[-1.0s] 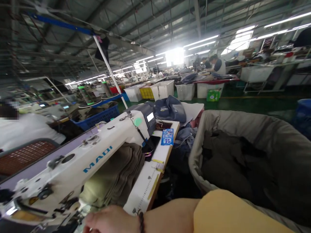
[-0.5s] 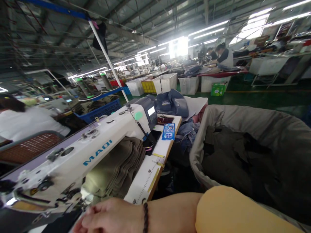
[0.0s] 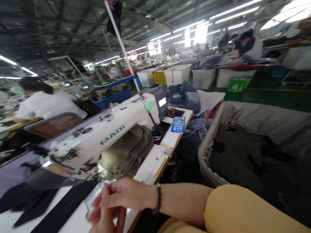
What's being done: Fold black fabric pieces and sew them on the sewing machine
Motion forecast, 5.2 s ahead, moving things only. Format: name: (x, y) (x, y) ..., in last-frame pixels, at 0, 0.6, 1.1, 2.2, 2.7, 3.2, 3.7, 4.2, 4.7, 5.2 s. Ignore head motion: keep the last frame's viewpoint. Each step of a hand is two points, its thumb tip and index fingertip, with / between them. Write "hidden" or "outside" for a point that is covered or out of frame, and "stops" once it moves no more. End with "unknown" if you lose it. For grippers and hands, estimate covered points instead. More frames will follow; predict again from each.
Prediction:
right hand: (102, 204)/(98, 208) (100, 200)/(99, 220) (97, 205)/(94, 216) (91, 218)/(93, 223) (84, 221)/outside (85, 222)/outside outside outside (89, 212)/outside (88, 221)/outside

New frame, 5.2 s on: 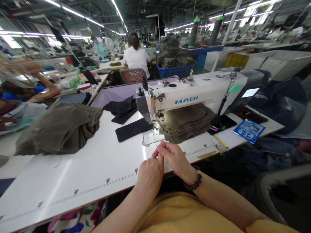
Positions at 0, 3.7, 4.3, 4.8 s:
left hand: (156, 162)/(158, 152) (142, 147)/(146, 142) (143, 150)/(146, 146) (141, 148)/(142, 150)

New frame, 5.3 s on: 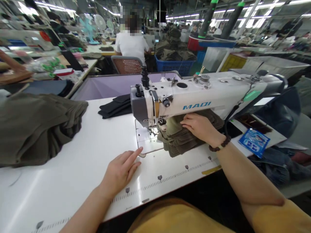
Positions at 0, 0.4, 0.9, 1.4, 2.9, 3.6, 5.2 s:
two-sided olive and black fabric piece: (190, 123) (190, 123) (193, 133) (177, 171) (135, 169) (135, 166) (131, 166)
left hand: (137, 162)/(140, 151) (129, 158)/(129, 152) (130, 169)/(134, 162) (155, 196)/(162, 180) (106, 181)/(108, 180) (112, 180)/(114, 167) unknown
right hand: (183, 125)/(181, 125) (185, 120)/(183, 120) (205, 138)/(201, 139) (167, 200)/(165, 202) (162, 166)/(161, 165) (161, 160)/(157, 155) (158, 157)/(155, 153)

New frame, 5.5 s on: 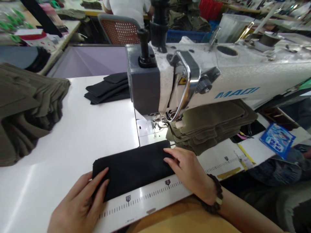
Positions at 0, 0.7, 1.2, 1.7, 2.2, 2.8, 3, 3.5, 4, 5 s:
two-sided olive and black fabric piece: (134, 169) (137, 169) (138, 170) (136, 170) (135, 170) (137, 168) (137, 169) (133, 170) (136, 170) (145, 134)
left hand: (103, 185)/(107, 170) (99, 183)/(105, 170) (100, 181)/(107, 170) (100, 179)/(106, 169) (101, 179)/(104, 169) (103, 177)/(106, 167) (101, 177)/(106, 169) (107, 181)/(118, 165) (143, 174)/(139, 152) (150, 140)/(151, 131)
right hand: (167, 158)/(162, 150) (165, 159)/(163, 153) (166, 159)/(163, 152) (167, 159)/(163, 152) (167, 159)/(164, 152) (167, 159)/(165, 153) (168, 158)/(166, 152) (148, 171)/(141, 163) (141, 182)/(134, 160) (163, 156)/(157, 148)

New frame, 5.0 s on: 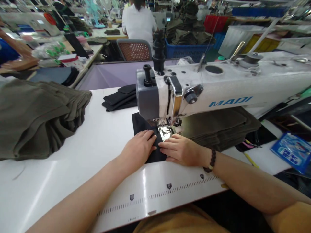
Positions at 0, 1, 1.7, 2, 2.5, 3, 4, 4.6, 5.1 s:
two-sided olive and black fabric piece: (150, 138) (156, 135) (153, 132) (152, 130) (145, 125) (146, 125) (137, 151) (135, 141) (132, 129)
left hand: (155, 143)/(156, 135) (157, 138)/(157, 129) (158, 148)/(160, 146) (158, 143)/(160, 139) (157, 136)/(157, 133) (157, 135)/(158, 131) (153, 160)/(162, 154) (152, 149)/(158, 142) (150, 136)/(154, 137)
right hand: (165, 159)/(161, 151) (165, 150)/(165, 143) (165, 153)/(166, 147) (164, 148)/(164, 142) (164, 144)/(165, 141) (163, 144)/(165, 141) (167, 157)/(168, 153) (164, 151)/(163, 142) (163, 149)/(162, 137)

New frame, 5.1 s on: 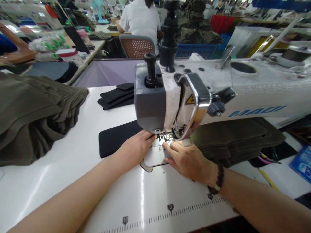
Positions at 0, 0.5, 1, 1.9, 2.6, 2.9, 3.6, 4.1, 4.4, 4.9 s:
two-sided olive and black fabric piece: (130, 135) (123, 133) (145, 159) (155, 143) (156, 139) (152, 137) (144, 131) (129, 135) (133, 159) (132, 156)
left hand: (150, 143)/(154, 144) (133, 139)/(141, 131) (121, 154)/(119, 132) (159, 151)/(159, 144) (158, 149)/(159, 144) (158, 154)/(160, 149) (156, 142)/(158, 140) (157, 152)/(156, 147) (158, 171)/(161, 166) (156, 167)/(164, 159)
right hand: (165, 159)/(164, 146) (166, 158)/(166, 151) (169, 156)/(169, 155) (168, 159)/(166, 155) (167, 158)/(167, 154) (167, 157)/(166, 153) (166, 154)/(165, 148) (167, 155)/(165, 150) (169, 165)/(167, 162) (167, 165)/(169, 161)

